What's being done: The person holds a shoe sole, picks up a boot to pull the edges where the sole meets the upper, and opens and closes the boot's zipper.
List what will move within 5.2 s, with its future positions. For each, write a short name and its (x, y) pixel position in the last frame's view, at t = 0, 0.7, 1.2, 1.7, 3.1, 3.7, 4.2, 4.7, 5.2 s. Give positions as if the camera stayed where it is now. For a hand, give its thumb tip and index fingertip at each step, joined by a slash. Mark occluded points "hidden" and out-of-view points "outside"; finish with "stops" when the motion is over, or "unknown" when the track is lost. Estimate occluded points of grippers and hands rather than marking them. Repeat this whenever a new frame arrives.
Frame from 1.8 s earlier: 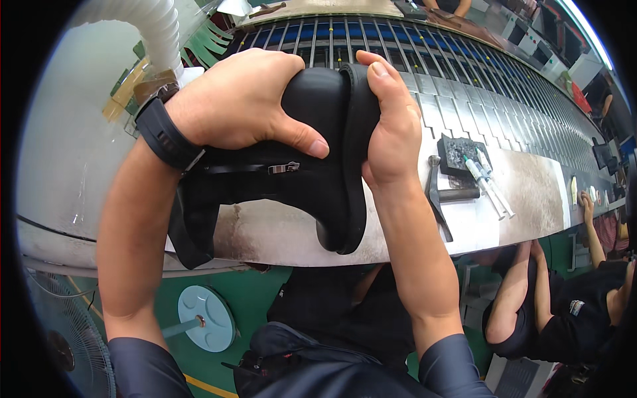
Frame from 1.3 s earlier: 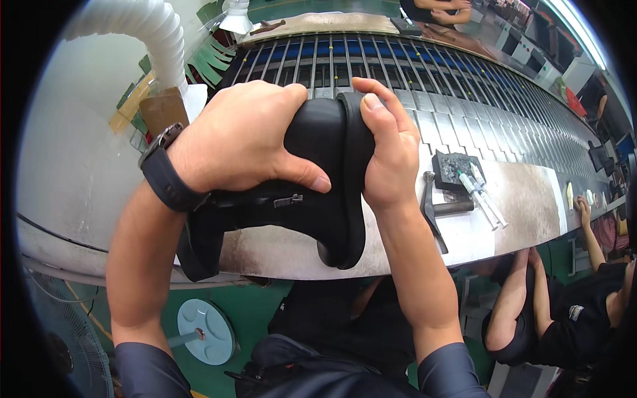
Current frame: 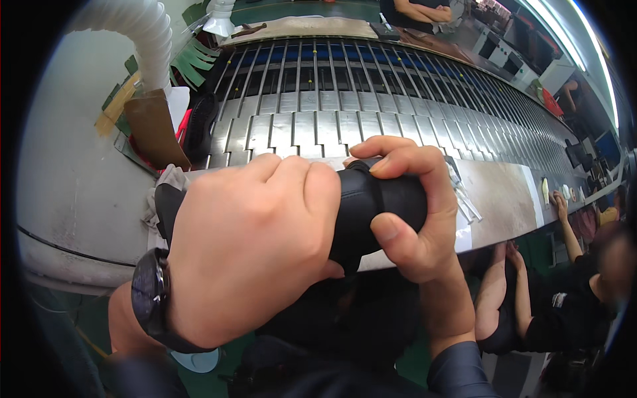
tall black leather boot: (343, 219) (252, 364) (268, 349) (269, 273) (253, 229) (257, 227) (259, 229) (260, 227) (246, 228)
black rubber sole: (383, 204) (355, 349) (358, 333) (364, 281) (324, 278) (332, 249) (335, 261) (338, 258) (350, 241)
left hand: (321, 269)/(317, 184) (306, 375)/(311, 354) (309, 372)/(313, 357) (301, 304)/(319, 276) unknown
right hand: (368, 226)/(374, 163) (374, 391)/(382, 384) (387, 391)/(398, 384) (350, 341)/(373, 316) (334, 272)/(319, 265) (348, 257)/(322, 219) (350, 254)/(338, 242) (335, 271)/(330, 240) (353, 238)/(356, 246)

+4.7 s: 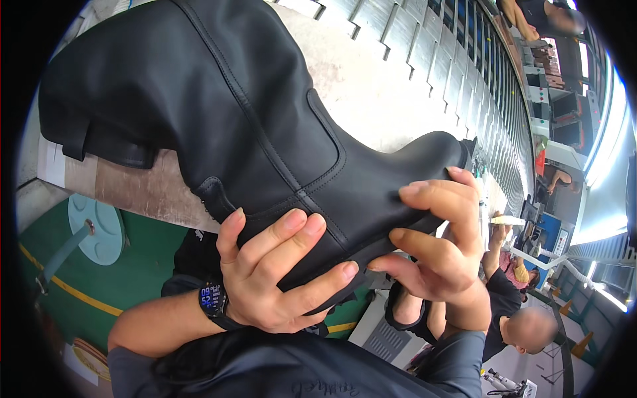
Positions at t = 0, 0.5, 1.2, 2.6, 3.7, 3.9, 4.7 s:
tall black leather boot: (254, 129) (236, 134) (237, 112) (211, 109) (225, 99) (222, 99) (199, 114)
black rubber sole: (383, 249) (391, 217) (387, 214) (387, 208) (400, 191) (400, 181) (373, 220)
left hand: (330, 298)/(345, 267) (330, 246)/(374, 193) (381, 252)/(400, 118) (376, 243)/(381, 111) (380, 212)/(377, 102) (382, 204)/(372, 101) (354, 170)/(352, 100)
right hand: (373, 267)/(398, 232) (402, 221)/(390, 224) (396, 224)/(395, 197) (417, 240)/(448, 139) (522, 165)/(466, 74) (535, 168)/(473, 74) (376, 222)/(379, 251)

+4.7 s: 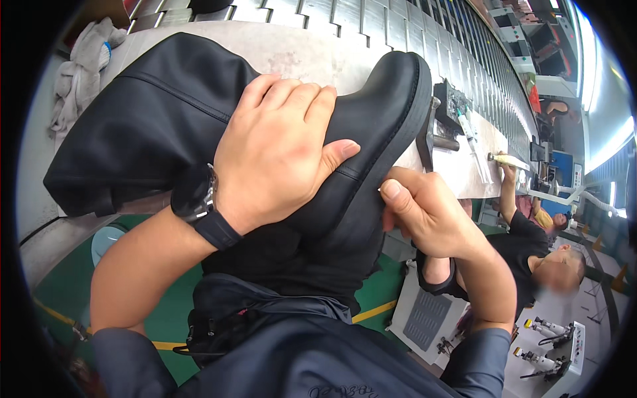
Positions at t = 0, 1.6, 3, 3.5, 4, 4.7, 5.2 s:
tall black leather boot: (209, 129) (222, 125) (494, 53) (450, 91) (285, 120) (273, 100) (244, 117)
black rubber sole: (376, 179) (360, 138) (515, 120) (505, 116) (401, 148) (380, 139) (352, 132)
left hand: (347, 141)/(330, 86) (370, 149)/(350, 75) (469, 99)/outside (487, 96)/outside (421, 26)/(348, 7) (396, 25)/(321, 15) (328, 25)/(293, 30)
right hand: (378, 179)/(391, 208) (348, 14)/(348, 44) (574, 71)/(540, 23) (562, 41)/(530, 17) (459, 26)/(416, 24) (416, 23)/(385, 15) (377, 23)/(359, 11)

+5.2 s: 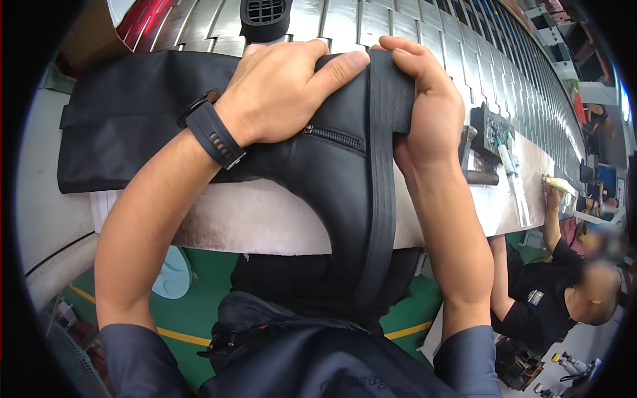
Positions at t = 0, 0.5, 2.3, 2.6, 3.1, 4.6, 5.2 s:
tall black leather boot: (274, 159) (281, 186) (263, 121) (295, 120) (347, 206) (382, 240) (312, 319)
black rubber sole: (383, 174) (404, 189) (405, 162) (418, 221) (279, 308) (301, 253) (324, 214)
white work gloves: (88, 118) (88, 118) (88, 118) (88, 118) (88, 118) (125, 128) (95, 165)
left hand: (350, 59)/(318, 62) (350, 154)/(334, 78) (350, 304)/(317, 229) (342, 323)/(329, 278) (121, 363)/(144, 300) (128, 167)/(117, 141) (284, 254)/(222, 116)
right hand: (404, 50)/(384, 36) (405, 78)/(383, 54) (388, 57)/(380, 62) (475, 145)/(463, 117) (372, 293)/(341, 217) (332, 315)/(335, 271) (293, 290)/(314, 293)

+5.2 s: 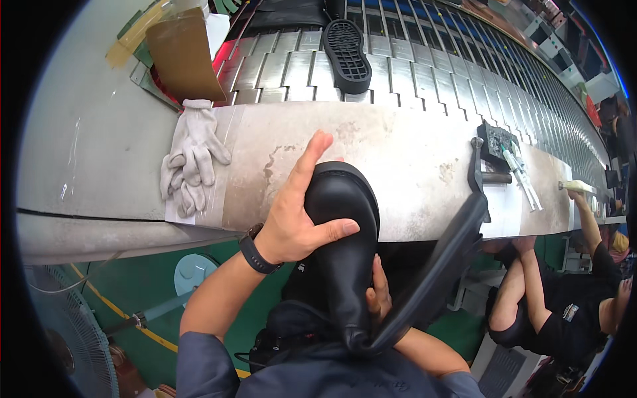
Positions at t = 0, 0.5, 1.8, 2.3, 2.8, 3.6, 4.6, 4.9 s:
tall black leather boot: (363, 318) (359, 326) (483, 30) (474, 67) stops
black rubber sole: (375, 229) (371, 232) (448, 59) (443, 74) stops
left hand: (355, 225)/(317, 131) (346, 223)/(341, 163) (307, 205)/(301, 192) (297, 202)/(292, 190) (287, 187)/(284, 177) stops
right hand: (347, 293)/(369, 282) (355, 308)/(366, 279) (490, 1)/(497, 16) (492, 73)/(490, 80) (394, 161)/(398, 171) (492, 184)/(449, 139) (452, 179)/(449, 196) (441, 177)/(436, 166)

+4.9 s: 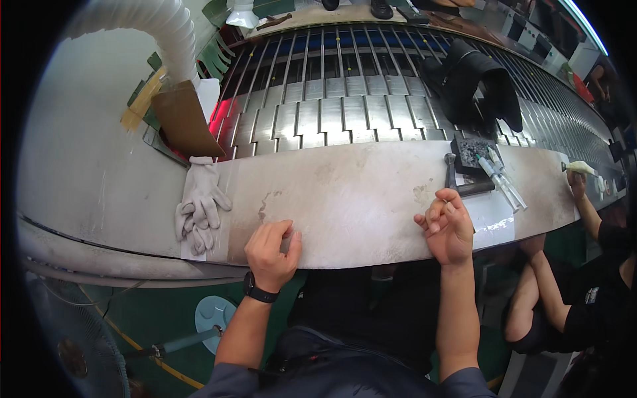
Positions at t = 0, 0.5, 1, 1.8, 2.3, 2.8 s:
right hand: (448, 202)/(441, 191) (449, 200)/(439, 196) (437, 202)/(428, 199) (433, 203)/(424, 199) (429, 201)/(420, 198) (428, 202)/(419, 199)

